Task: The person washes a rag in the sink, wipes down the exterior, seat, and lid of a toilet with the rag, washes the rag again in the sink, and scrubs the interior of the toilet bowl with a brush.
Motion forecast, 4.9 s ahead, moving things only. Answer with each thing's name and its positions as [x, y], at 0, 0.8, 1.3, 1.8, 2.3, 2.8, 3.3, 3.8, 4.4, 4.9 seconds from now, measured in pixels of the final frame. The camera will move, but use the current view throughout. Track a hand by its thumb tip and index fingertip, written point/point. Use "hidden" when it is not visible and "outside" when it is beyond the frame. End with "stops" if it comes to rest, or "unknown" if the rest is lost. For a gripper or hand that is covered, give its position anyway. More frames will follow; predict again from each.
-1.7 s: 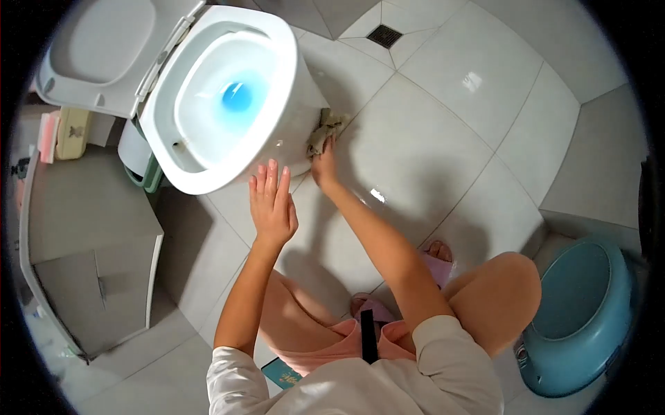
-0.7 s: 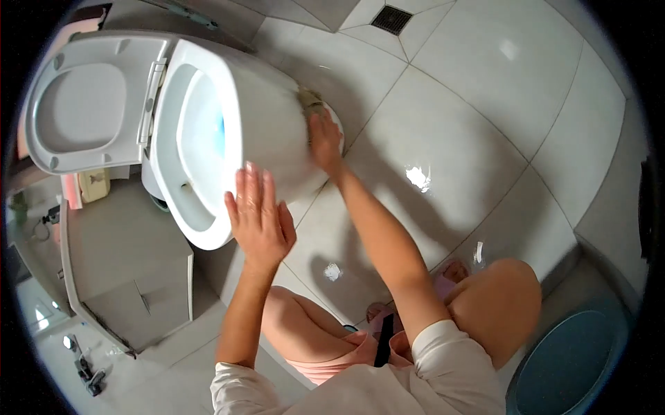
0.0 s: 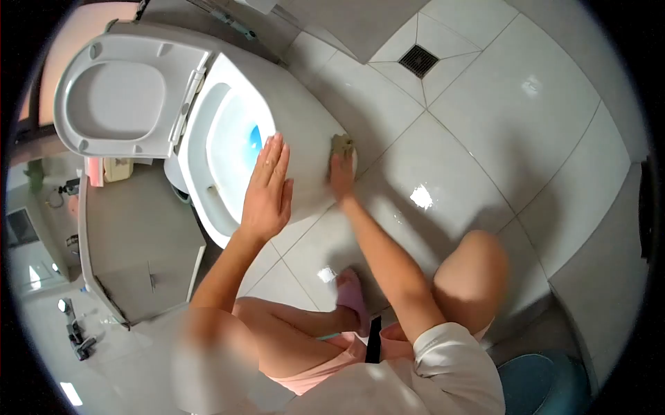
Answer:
olive green rag: [342, 147] [316, 215] [269, 243] [280, 244] [296, 191] [306, 106] [284, 90] [270, 71] [266, 66] [262, 59]
left hand: [283, 181]/[291, 143] [272, 229]/[282, 206] [244, 260]/[244, 246] [239, 270]/[238, 262] [250, 253]/[245, 230] [282, 118]/[270, 87] [279, 113]/[263, 77] [301, 114]/[290, 87] [335, 147]/[320, 127] [340, 151]/[330, 134]
right hand: [334, 159]/[338, 149] [325, 201]/[312, 195] [270, 230]/[258, 222] [268, 242]/[254, 227] [291, 204]/[283, 184] [307, 123]/[304, 114] [292, 100]/[292, 96] [276, 81]/[273, 79] [272, 75]/[270, 72] [267, 66]/[265, 62]

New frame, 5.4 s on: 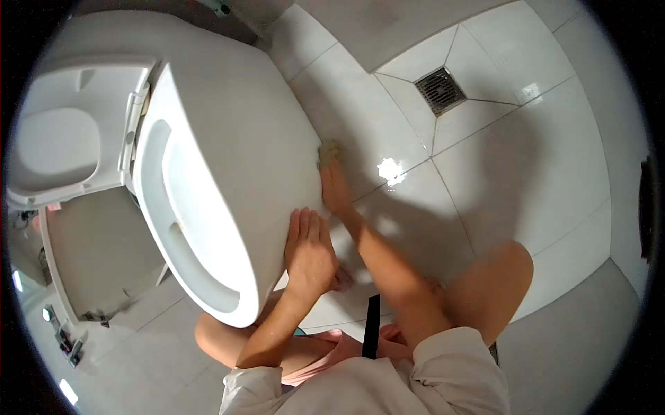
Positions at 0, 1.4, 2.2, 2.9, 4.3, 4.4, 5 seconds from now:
olive green rag: [329, 155] [179, 232] [146, 123] [181, 235] [127, 205] [127, 199] [124, 189]
left hand: [334, 256]/[320, 219] [227, 279]/[215, 266] [204, 264]/[185, 247] [207, 294]/[194, 289] [156, 274]/[153, 267] [150, 272]/[148, 265] [137, 253]/[136, 247]
right hand: [325, 168]/[329, 156] [205, 234]/[198, 192] [160, 141]/[151, 115] [218, 268]/[187, 241] [133, 218]/[129, 207] [133, 212]/[130, 199] [134, 204]/[124, 189]

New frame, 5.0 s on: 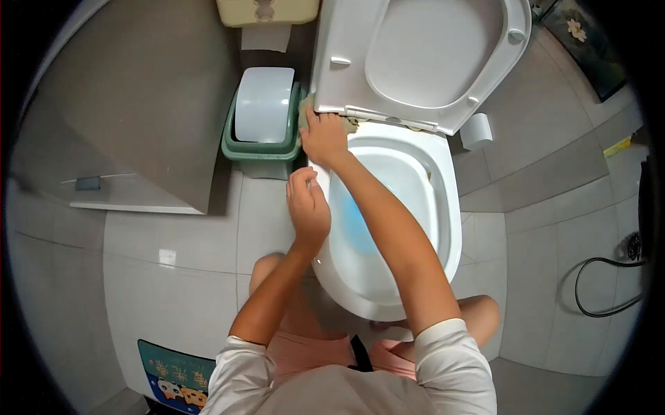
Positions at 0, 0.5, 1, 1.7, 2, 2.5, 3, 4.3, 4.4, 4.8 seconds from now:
olive green rag: [320, 115] [332, 133] [393, 136] [432, 133] [332, 106] [327, 83] [390, 120] [361, 84] [361, 82] [433, 112]
left hand: [311, 185]/[315, 177] [309, 181]/[313, 176] [323, 184]/[319, 176] [327, 130]/[315, 110] [315, 136]/[313, 112] [312, 134]/[298, 106] [317, 135]/[317, 102] [320, 136]/[316, 104] stops
right hand: [304, 134]/[312, 111] [308, 144]/[309, 124] [394, 145]/[394, 133] [439, 142]/[442, 135] [341, 113]/[342, 104] [331, 91]/[333, 82] [395, 131]/[394, 124] [374, 89]/[376, 86] [374, 88]/[375, 88] [438, 114]/[438, 110]

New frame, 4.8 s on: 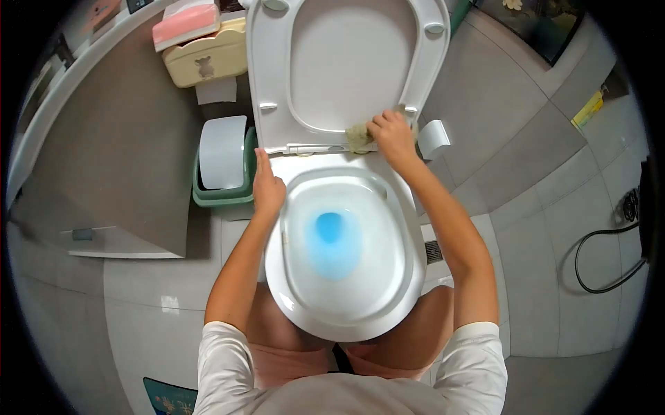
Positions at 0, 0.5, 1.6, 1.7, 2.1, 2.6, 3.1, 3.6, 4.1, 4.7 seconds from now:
olive green rag: [366, 134] [289, 121] [285, 45] [309, 17] outside outside outside [400, 76] outside outside
left hand: [271, 178]/[261, 148] [272, 178]/[260, 147] [265, 43]/[248, 9] [278, 24]/outside outside [297, 14]/outside [300, 29]/[303, 1] [307, 20]/outside outside outside
right hand: [372, 134]/[370, 131] [302, 125]/[304, 118] [296, 40]/[305, 44] [325, 16]/[330, 13] outside outside outside [418, 73]/[421, 70] outside outside

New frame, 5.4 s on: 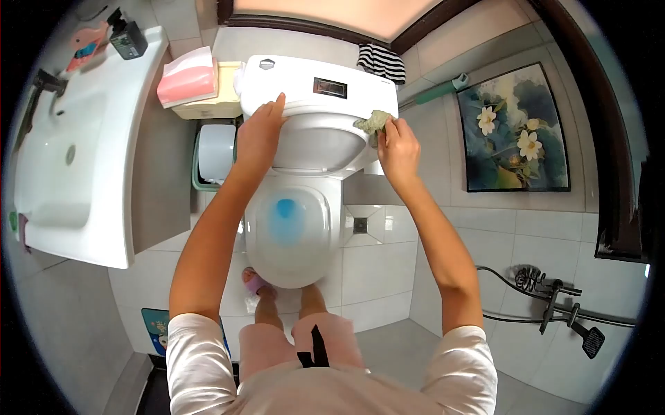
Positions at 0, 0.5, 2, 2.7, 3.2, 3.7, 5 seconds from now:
olive green rag: [374, 122] [315, 108] [258, 116] [250, 123] [243, 150] [244, 159] [387, 137]
left hand: [282, 122]/[286, 94] [280, 121]/[285, 96] [248, 208]/[237, 189] [254, 196]/[241, 177] [240, 199]/[227, 180] [240, 224]/[229, 208] [339, 182]/[347, 155]
right hand: [383, 133]/[386, 120] [311, 120]/[312, 113] [240, 141]/[234, 132] [237, 146]/[230, 143] [246, 172]/[243, 166] [254, 176]/[242, 168] [379, 144]/[400, 129]

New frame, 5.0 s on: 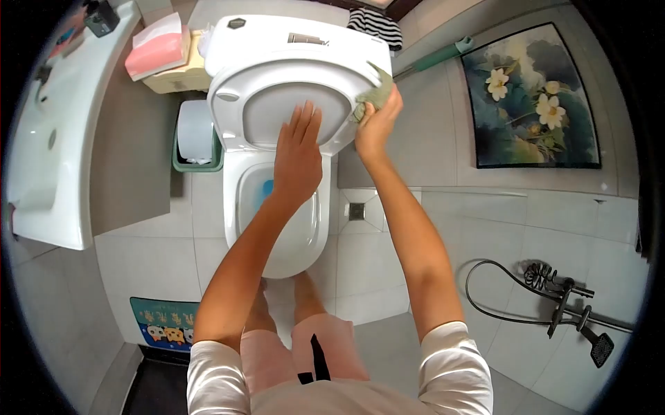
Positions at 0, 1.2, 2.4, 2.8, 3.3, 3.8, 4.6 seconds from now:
olive green rag: [375, 93] [340, 143] [164, 247] [104, 279] hidden hidden hidden
left hand: [312, 145]/[320, 110] [289, 189]/[287, 169] [149, 247]/[148, 240] [84, 281]/[86, 281] unknown
right hand: [366, 102]/[391, 82] [342, 144]/[348, 138] [169, 208]/[148, 223] [95, 235]/[88, 243] unknown

